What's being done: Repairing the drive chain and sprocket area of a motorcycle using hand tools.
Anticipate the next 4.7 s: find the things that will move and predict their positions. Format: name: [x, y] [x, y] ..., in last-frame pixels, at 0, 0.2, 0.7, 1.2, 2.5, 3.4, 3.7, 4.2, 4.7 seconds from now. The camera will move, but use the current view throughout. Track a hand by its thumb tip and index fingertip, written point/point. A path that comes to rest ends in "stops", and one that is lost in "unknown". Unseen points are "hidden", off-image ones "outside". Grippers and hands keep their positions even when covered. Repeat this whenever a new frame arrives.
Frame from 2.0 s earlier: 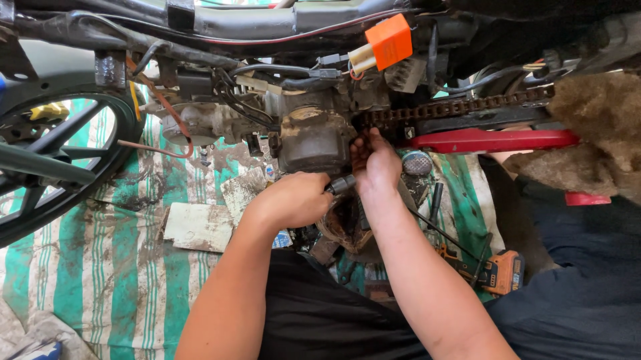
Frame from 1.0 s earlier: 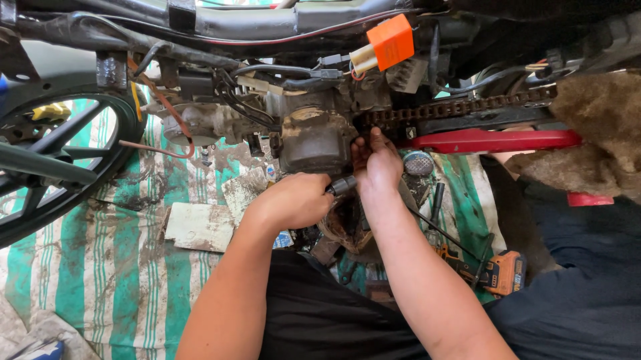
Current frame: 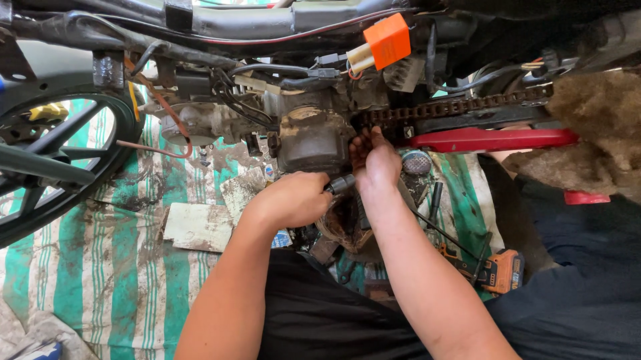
black tubular socket wrench: [339, 185] [339, 185] [339, 186] [339, 185] [357, 185] [404, 208] [411, 195] [411, 157] [405, 162]
left hand: [326, 190]/[325, 193] [326, 190]/[326, 194] [325, 189]/[325, 194] [325, 191]/[324, 196] [348, 203]/[342, 201] [410, 214]/[401, 218] [409, 223]/[416, 229] [408, 242]/[413, 242] [403, 245]/[411, 242]
right hand: [379, 130]/[371, 127] [380, 129]/[371, 126] [378, 130]/[373, 126] [383, 127]/[366, 127] [438, 191]/[433, 187] [413, 248]/[416, 238] [423, 214]/[426, 203] [415, 172]/[422, 158] [410, 173]/[419, 168]

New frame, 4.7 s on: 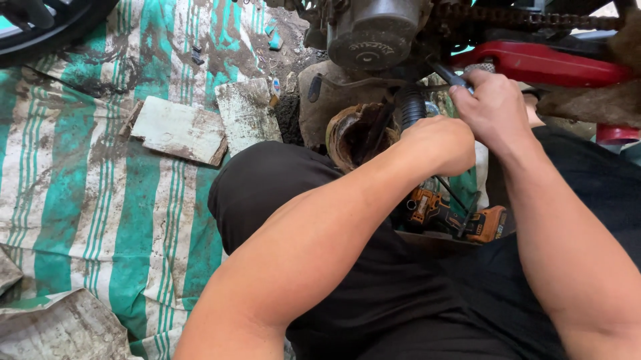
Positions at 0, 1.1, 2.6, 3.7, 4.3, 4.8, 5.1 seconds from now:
black tubular socket wrench: [453, 79] [478, 81] [381, 126] [387, 101] [388, 105] stops
left hand: [447, 156]/[450, 160] [442, 148]/[428, 155] [395, 103]/[393, 120] [376, 107]/[360, 117] [371, 120]/[357, 112] [375, 118]/[359, 114] [377, 119]/[360, 116]
right hand: [459, 89]/[463, 90] [487, 92]/[491, 86] [420, 141]/[408, 142] [381, 77]/[387, 79] [399, 62]/[396, 59] [396, 63]/[394, 60] [393, 65]/[394, 65]

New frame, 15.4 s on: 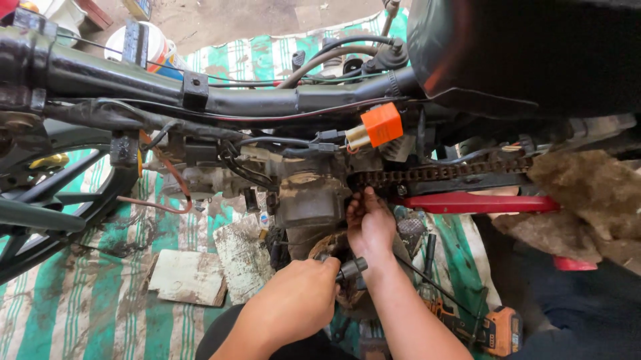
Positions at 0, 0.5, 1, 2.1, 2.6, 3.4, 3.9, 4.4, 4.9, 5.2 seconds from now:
black tubular socket wrench: hidden hidden hidden [383, 234] [488, 290] [429, 260] [424, 211] [422, 209] [421, 207] [425, 201]
left hand: [333, 289]/[323, 284] [335, 288]/[326, 286] [336, 288]/[326, 286] [388, 255]/[379, 245] [481, 311]/[466, 307] [411, 233]/[429, 243] [379, 219]/[378, 202] [382, 205]/[374, 188] [379, 205]/[368, 187] [375, 210]/[363, 186]
right hand: [372, 192]/[366, 190] [377, 190]/[368, 190] [377, 189]/[366, 189] [431, 326]/[418, 315] outside [439, 289]/[447, 268] [438, 212]/[445, 207] [426, 203]/[431, 201] [431, 205]/[440, 202] [438, 199]/[443, 198]

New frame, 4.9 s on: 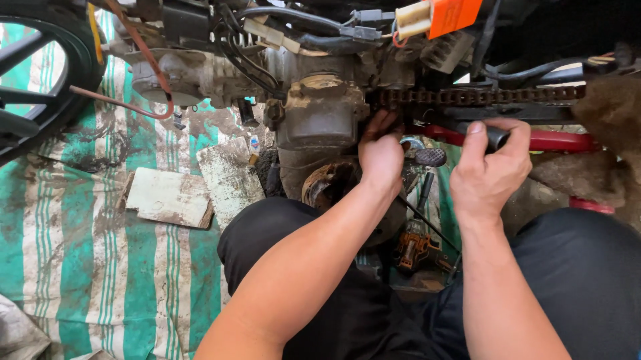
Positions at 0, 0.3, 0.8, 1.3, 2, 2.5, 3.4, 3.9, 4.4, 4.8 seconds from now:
black tubular socket wrench: [463, 131] [467, 125] [460, 123] [421, 170] [327, 161] [328, 153] [329, 156] stops
left hand: [397, 132]/[385, 111] [394, 137]/[382, 108] [391, 136]/[382, 108] [370, 127]/[393, 146] [333, 176]/[320, 174] [331, 166]/[318, 163] [331, 167]/[318, 149] stops
right hand: [478, 129]/[488, 126] [485, 123]/[490, 123] [478, 121]/[481, 124] [440, 186]/[445, 180] [358, 168]/[365, 172] [369, 115]/[378, 117] [375, 108]/[382, 112] [379, 108]/[377, 115] [383, 107]/[377, 117] [386, 108]/[377, 115]

